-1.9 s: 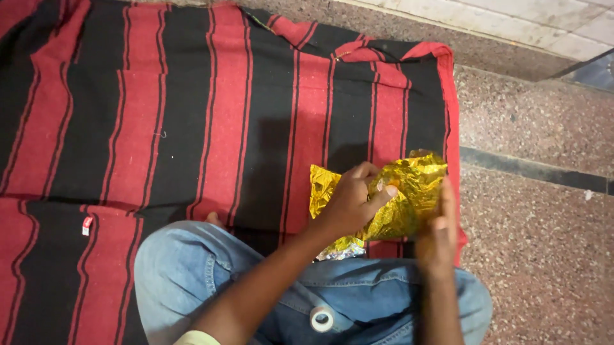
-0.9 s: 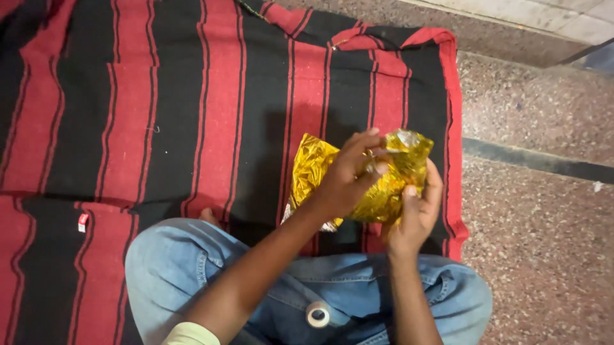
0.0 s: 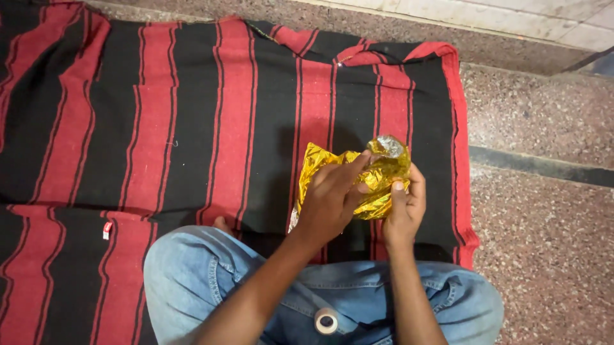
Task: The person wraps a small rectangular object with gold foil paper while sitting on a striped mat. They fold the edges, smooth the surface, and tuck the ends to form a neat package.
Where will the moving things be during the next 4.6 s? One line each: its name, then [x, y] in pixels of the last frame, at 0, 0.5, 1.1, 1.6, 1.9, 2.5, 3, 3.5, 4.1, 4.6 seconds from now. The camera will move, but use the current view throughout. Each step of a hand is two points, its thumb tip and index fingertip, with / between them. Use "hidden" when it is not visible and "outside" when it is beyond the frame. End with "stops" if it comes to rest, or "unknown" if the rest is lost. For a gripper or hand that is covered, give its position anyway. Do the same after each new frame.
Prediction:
left hand: [366, 186]/[363, 154] [363, 174]/[362, 169] [353, 172]/[355, 178] [376, 192]/[367, 183] [379, 202]/[368, 182] [370, 195]/[359, 189] [367, 190]/[348, 172] [366, 198]/[355, 187] [365, 184]/[356, 153] [378, 195]/[363, 155]
right hand: [397, 181]/[402, 161] [398, 188]/[389, 187] [366, 194]/[376, 181] [377, 187]/[371, 179] [381, 187]/[371, 182] [406, 190]/[395, 175] [387, 184]/[377, 192] [385, 184]/[374, 193] [382, 184]/[385, 171] [383, 185]/[391, 162]

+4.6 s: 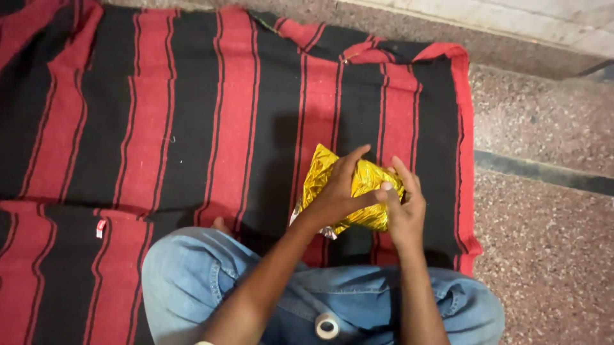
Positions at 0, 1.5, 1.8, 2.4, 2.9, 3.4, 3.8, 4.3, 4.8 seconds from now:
gold foil-wrapped box: [355, 193] [347, 190] [350, 190] [355, 183] [355, 179] [353, 182] [351, 187] stops
small piece of clear tape: hidden hidden hidden hidden outside outside [391, 175] [376, 177] [380, 177]
left hand: [382, 196]/[366, 153] [381, 191]/[369, 163] [384, 189]/[372, 162] [387, 187]/[377, 160] stops
right hand: [386, 185]/[394, 161] [388, 171]/[386, 167] [404, 162]/[393, 165] outside outside outside/[450, 6] [407, 193]/[406, 186] [386, 192]/[382, 184] [382, 194]/[389, 182]

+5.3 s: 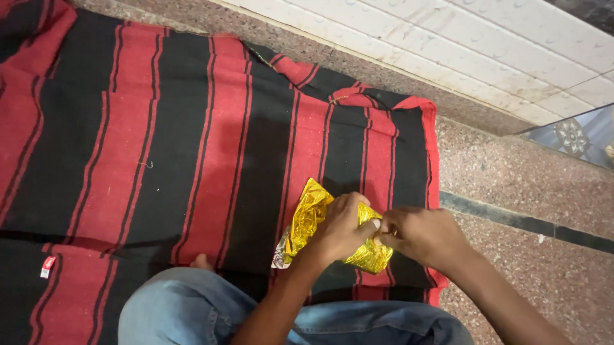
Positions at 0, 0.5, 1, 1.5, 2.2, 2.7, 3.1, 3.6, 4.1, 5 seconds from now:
left hand: [376, 224]/[365, 202] [376, 220]/[364, 202] [383, 249]/[366, 201] [381, 242]/[366, 200] [379, 244]/[363, 200] [380, 246]/[366, 200] [381, 238]/[366, 202] [383, 225]/[369, 197] [377, 223]/[367, 196] [357, 200]/[365, 197]
right hand: [380, 241]/[387, 229] [382, 235]/[383, 230] [373, 229]/[382, 210] [374, 226]/[374, 213] [385, 221]/[370, 212] [374, 225]/[370, 213] [412, 220]/[379, 206] [410, 248]/[388, 219] [399, 244]/[387, 218] [370, 229]/[376, 219]

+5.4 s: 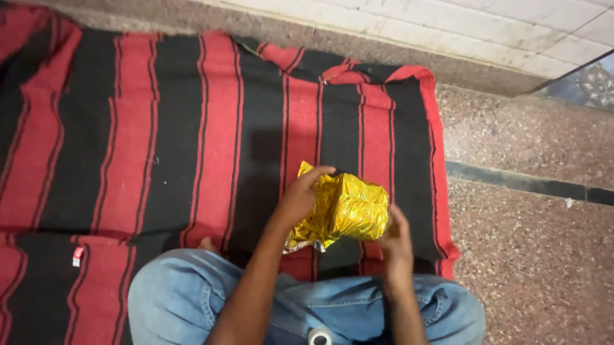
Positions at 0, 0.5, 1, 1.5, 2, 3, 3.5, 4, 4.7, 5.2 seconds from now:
gold foil-wrapped box: [343, 208] [349, 224] [349, 239] [354, 232] [383, 233] [397, 196] [384, 186] [381, 182] [366, 177] [357, 190]
left hand: [320, 185]/[332, 169] [340, 202]/[338, 188] [342, 211]/[342, 189] [334, 186]/[333, 189] [333, 182]/[329, 174] [327, 176]/[326, 157] [345, 196]/[331, 198] [339, 204]/[338, 197] [339, 193]/[343, 183] [355, 218]/[336, 188]
right hand: [381, 237]/[388, 204] [385, 226]/[389, 211] [389, 225]/[388, 209] [387, 224]/[371, 209] [419, 245]/[397, 225] [416, 228]/[371, 220] [386, 224]/[384, 213] [390, 222]/[392, 206] [373, 226]/[374, 205] [359, 227]/[364, 204]

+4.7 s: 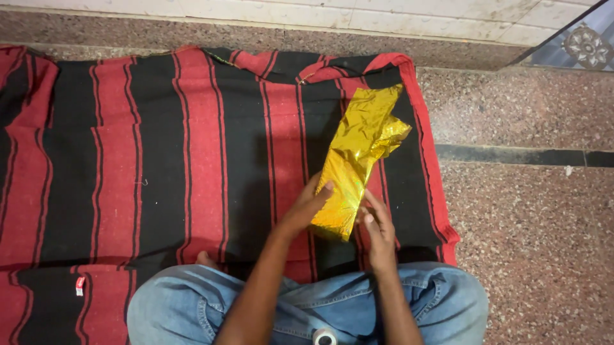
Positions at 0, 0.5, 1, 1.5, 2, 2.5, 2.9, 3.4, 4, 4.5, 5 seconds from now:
gold foil-wrapped box: [355, 165] [348, 180] [348, 180] [338, 174] [356, 157] [359, 175] [367, 206] [372, 207] [359, 214] [349, 215] [356, 201]
left hand: [329, 185]/[335, 174] [348, 208]/[329, 180] [344, 210]/[311, 168] [330, 196]/[312, 164] [331, 211]/[313, 161] [298, 184]/[305, 175] [319, 183]/[328, 168] [325, 186]/[332, 172] [326, 185]/[330, 179] [328, 173]/[330, 186] [324, 170]/[333, 180]
right hand: [366, 214]/[367, 192] [352, 217]/[356, 192] [367, 212]/[378, 194] [352, 211]/[348, 195] [386, 206]/[372, 196] [390, 206]/[374, 200] [382, 219]/[375, 205] [443, 252]/[448, 241] [341, 221]/[342, 206] [374, 202]/[376, 188] [324, 227]/[339, 229]

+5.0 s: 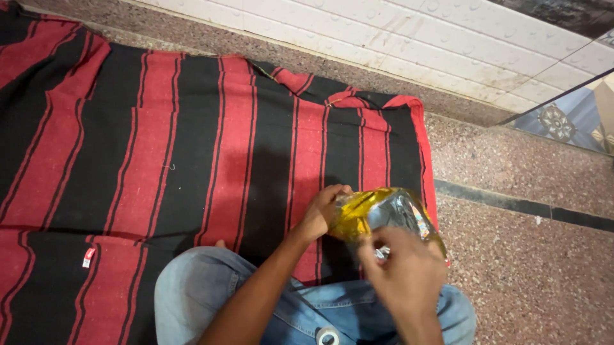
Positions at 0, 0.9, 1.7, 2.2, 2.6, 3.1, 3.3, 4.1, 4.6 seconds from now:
gold foil-wrapped box: [382, 219] [392, 216] [390, 214] [394, 211] [395, 213] [393, 211] [392, 215] [392, 215] [387, 214]
left hand: [350, 188]/[353, 198] [350, 189]/[349, 199] [339, 220]/[344, 190] [356, 252]/[355, 194] [362, 235]/[356, 193] [362, 238]/[355, 189] [366, 242]/[357, 189] [364, 243]/[356, 187] [340, 215]/[352, 183]
right hand: [363, 237]/[375, 241] [412, 247]/[414, 248] [372, 257]/[368, 238] [376, 249]/[375, 236] [381, 246]/[392, 228] [377, 251]/[383, 227] [378, 253]/[385, 229] [370, 249]/[371, 235] [370, 250]/[374, 241]

